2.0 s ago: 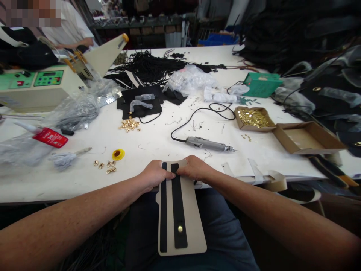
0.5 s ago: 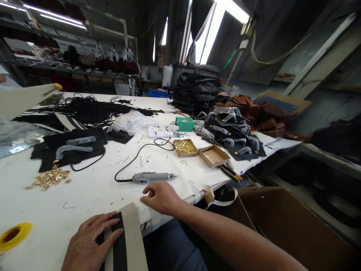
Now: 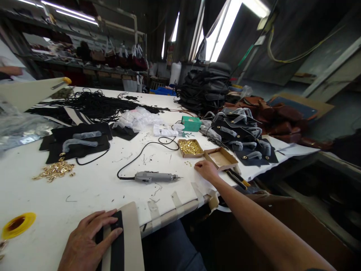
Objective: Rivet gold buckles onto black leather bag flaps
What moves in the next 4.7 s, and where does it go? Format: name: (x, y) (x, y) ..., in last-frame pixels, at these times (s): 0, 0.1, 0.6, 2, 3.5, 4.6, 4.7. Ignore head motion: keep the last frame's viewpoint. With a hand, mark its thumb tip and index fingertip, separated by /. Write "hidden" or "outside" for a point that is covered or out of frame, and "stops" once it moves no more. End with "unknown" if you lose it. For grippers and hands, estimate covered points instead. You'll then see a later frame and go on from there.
black leather flap with beige backing: (121, 245) (122, 246) outside outside outside outside outside
grey electric screwdriver: (155, 177) (155, 177) (155, 177) (155, 177) (151, 175) (122, 185) (123, 185)
right hand: (197, 167)/(196, 167) (197, 167)/(196, 167) (195, 164)/(196, 167) (113, 221)/(113, 225) (151, 179)/(152, 172) (84, 208)/(102, 211) (85, 209)/(100, 210)

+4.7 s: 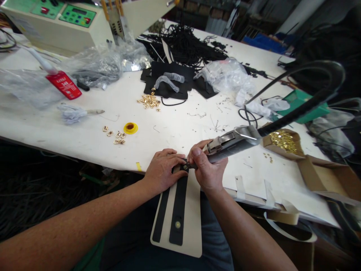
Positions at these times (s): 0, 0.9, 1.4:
grey electric screwdriver: (228, 145) (210, 143) (207, 143)
right hand: (192, 147)/(195, 155) (180, 151)/(187, 159) (180, 148)/(189, 158)

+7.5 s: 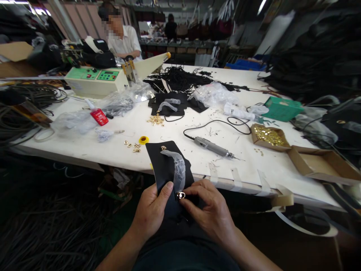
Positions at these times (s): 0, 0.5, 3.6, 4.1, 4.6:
black leather flap with beige backing: (171, 173) (175, 183) hidden hidden hidden
black leather flap with beige backing: (196, 104) (196, 104) (198, 98) (191, 104) (185, 115)
right hand: (183, 199)/(182, 195) (181, 209)/(180, 201) (195, 97)/(196, 92) (189, 102)/(188, 100) (197, 119)/(196, 112)

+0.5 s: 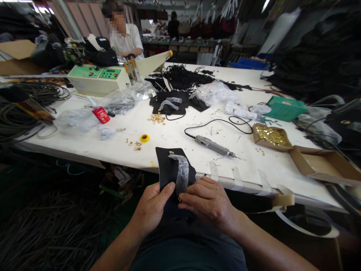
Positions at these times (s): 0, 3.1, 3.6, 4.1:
black leather flap with beige backing: (198, 103) (200, 97) (193, 102) (187, 113)
right hand: (181, 205)/(180, 198) (197, 95)/(198, 91) (191, 101)/(189, 98) (198, 117)/(198, 110)

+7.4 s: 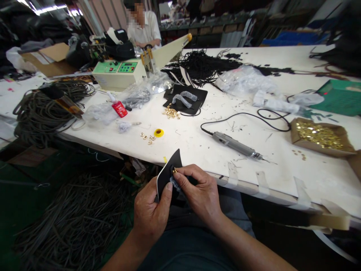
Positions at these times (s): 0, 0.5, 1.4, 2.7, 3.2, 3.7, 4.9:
black leather flap with beige backing: (169, 177) (171, 175) (176, 178) (214, 194) (210, 184) (209, 184) (204, 178)
left hand: (170, 186)/(173, 175) (171, 188)/(174, 174) (177, 191)/(175, 173) (207, 167)/(205, 160) (205, 161)/(203, 158) (212, 156)/(210, 155) (205, 157)/(202, 155)
right hand: (176, 173)/(173, 175) (176, 172)/(175, 174) (163, 199)/(173, 169) (214, 168)/(213, 171) (213, 161)/(212, 167) (216, 157)/(216, 160) (210, 157)/(212, 159)

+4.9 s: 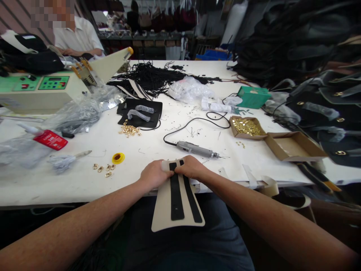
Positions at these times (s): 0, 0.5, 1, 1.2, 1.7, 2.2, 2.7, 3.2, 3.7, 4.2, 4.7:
black leather flap with beige backing: (177, 196) (175, 197) (174, 190) (174, 187) stops
right hand: (177, 171)/(180, 172) (177, 172)/(180, 172) (219, 160)/(216, 161) (252, 152)/(248, 153) (253, 148)/(250, 149) (266, 162)/(262, 160) (262, 153)/(260, 156) (247, 147)/(251, 149) (245, 148)/(249, 149) (247, 147)/(252, 150) (247, 149)/(248, 151)

